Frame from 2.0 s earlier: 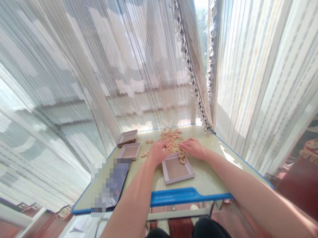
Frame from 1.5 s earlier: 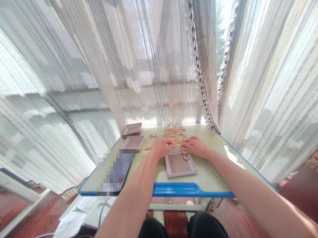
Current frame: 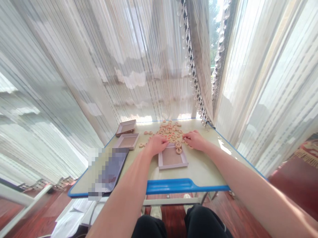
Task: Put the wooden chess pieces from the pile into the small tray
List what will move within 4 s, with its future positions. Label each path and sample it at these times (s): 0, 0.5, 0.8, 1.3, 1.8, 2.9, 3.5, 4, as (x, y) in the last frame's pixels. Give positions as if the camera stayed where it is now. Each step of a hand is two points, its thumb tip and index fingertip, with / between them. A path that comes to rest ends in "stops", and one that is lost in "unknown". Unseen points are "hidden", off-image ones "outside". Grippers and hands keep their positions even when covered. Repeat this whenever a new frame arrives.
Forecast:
left hand: (168, 142)/(166, 148) (167, 143)/(166, 148) (168, 140)/(169, 140) (162, 133)/(165, 138) (165, 133)/(163, 143) (165, 137)/(159, 145) (165, 137)/(161, 146) (147, 129)/(152, 131)
right hand: (186, 138)/(183, 139) (183, 141)/(180, 140) (183, 142)/(180, 139) (183, 139)/(181, 137) (180, 143)/(175, 134) (180, 151)/(178, 151) (180, 147)/(179, 146) (187, 134)/(188, 137)

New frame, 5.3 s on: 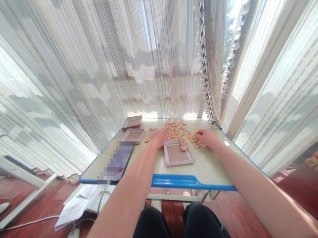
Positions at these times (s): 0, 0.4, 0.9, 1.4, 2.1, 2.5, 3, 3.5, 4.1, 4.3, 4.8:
small pale square tray: (178, 153) (178, 153) (178, 153) (178, 153) (176, 151) (174, 150) stops
round wooden chess piece: hidden hidden hidden hidden (168, 131) (172, 132) (173, 139) (173, 146) (178, 147) (179, 146) (181, 146)
left hand: (168, 130)/(166, 139) (163, 133)/(165, 129) (166, 135)/(167, 136) (167, 131)/(168, 131) (171, 131)/(171, 127) (175, 131)/(174, 128) (172, 140)/(174, 140) (173, 146)/(172, 144) (174, 147)/(172, 148) (176, 148)/(173, 149) (178, 147)/(173, 148)
right hand: (195, 135)/(196, 136) (195, 134)/(196, 136) (195, 134)/(195, 134) (186, 148)/(182, 135) (185, 162)/(177, 135) (184, 158)/(178, 133) (183, 156)/(178, 134) stops

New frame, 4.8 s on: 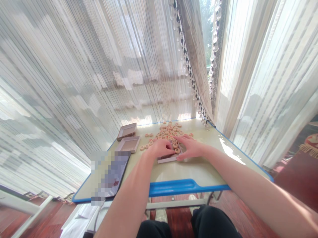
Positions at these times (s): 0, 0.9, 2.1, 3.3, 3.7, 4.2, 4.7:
left hand: (175, 152)/(170, 153) (174, 145)/(168, 151) (174, 146)/(169, 150) (168, 143)/(175, 142) (168, 142)/(175, 142) (166, 143)/(176, 143) (162, 140)/(166, 138)
right hand: (179, 159)/(174, 137) (176, 152)/(173, 137) (176, 146)/(175, 145) (187, 134)/(184, 134) (190, 131)/(186, 132) (191, 131)/(187, 132) (191, 133)/(197, 134)

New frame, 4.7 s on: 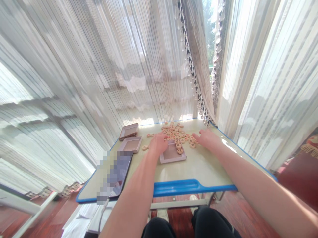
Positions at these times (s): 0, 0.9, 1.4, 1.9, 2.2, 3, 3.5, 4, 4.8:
left hand: (164, 141)/(168, 138) (161, 138)/(164, 133) (157, 137)/(157, 133) (158, 136)/(160, 135) (159, 138)/(164, 135) (162, 135)/(166, 135) (161, 135)/(165, 136) (154, 136)/(159, 132) (157, 144)/(160, 141)
right hand: (194, 134)/(199, 134) (188, 135)/(185, 134) (187, 135)/(185, 133) (181, 129)/(180, 129) (181, 132)/(179, 132) (178, 134)/(178, 136) (179, 133)/(177, 131) (177, 134)/(177, 134) (181, 139)/(177, 140)

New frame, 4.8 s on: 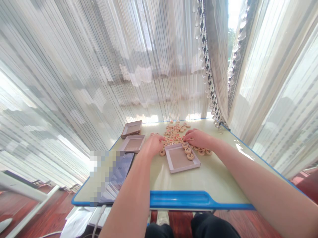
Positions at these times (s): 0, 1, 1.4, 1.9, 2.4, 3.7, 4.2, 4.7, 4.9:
left hand: (161, 144)/(165, 141) (169, 141)/(167, 145) (171, 136)/(167, 145) (171, 135)/(169, 145) (169, 134)/(169, 142) (156, 134)/(159, 132) (158, 136)/(161, 133) (162, 134)/(166, 134) (167, 133)/(169, 138)
right hand: (188, 141)/(184, 142) (184, 138)/(185, 142) (189, 136)/(191, 141) (196, 141)/(199, 140) (195, 148)/(196, 148) (204, 151)/(200, 146) (202, 151)/(198, 140) (197, 132)/(196, 132) (192, 132)/(189, 129)

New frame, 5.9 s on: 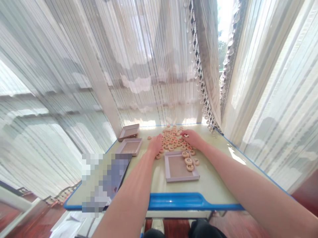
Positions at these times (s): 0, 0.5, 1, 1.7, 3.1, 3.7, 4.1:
left hand: (160, 134)/(164, 138) (160, 134)/(164, 138) (160, 134)/(164, 138) (163, 134)/(165, 139) (171, 138)/(172, 139) (167, 139)/(172, 136) (166, 140)/(170, 137)
right hand: (184, 137)/(181, 135) (180, 135)/(178, 135) (178, 137)/(178, 142) (184, 134)/(181, 131) (188, 135)/(185, 135) (198, 140)/(197, 140) (196, 136)/(195, 137)

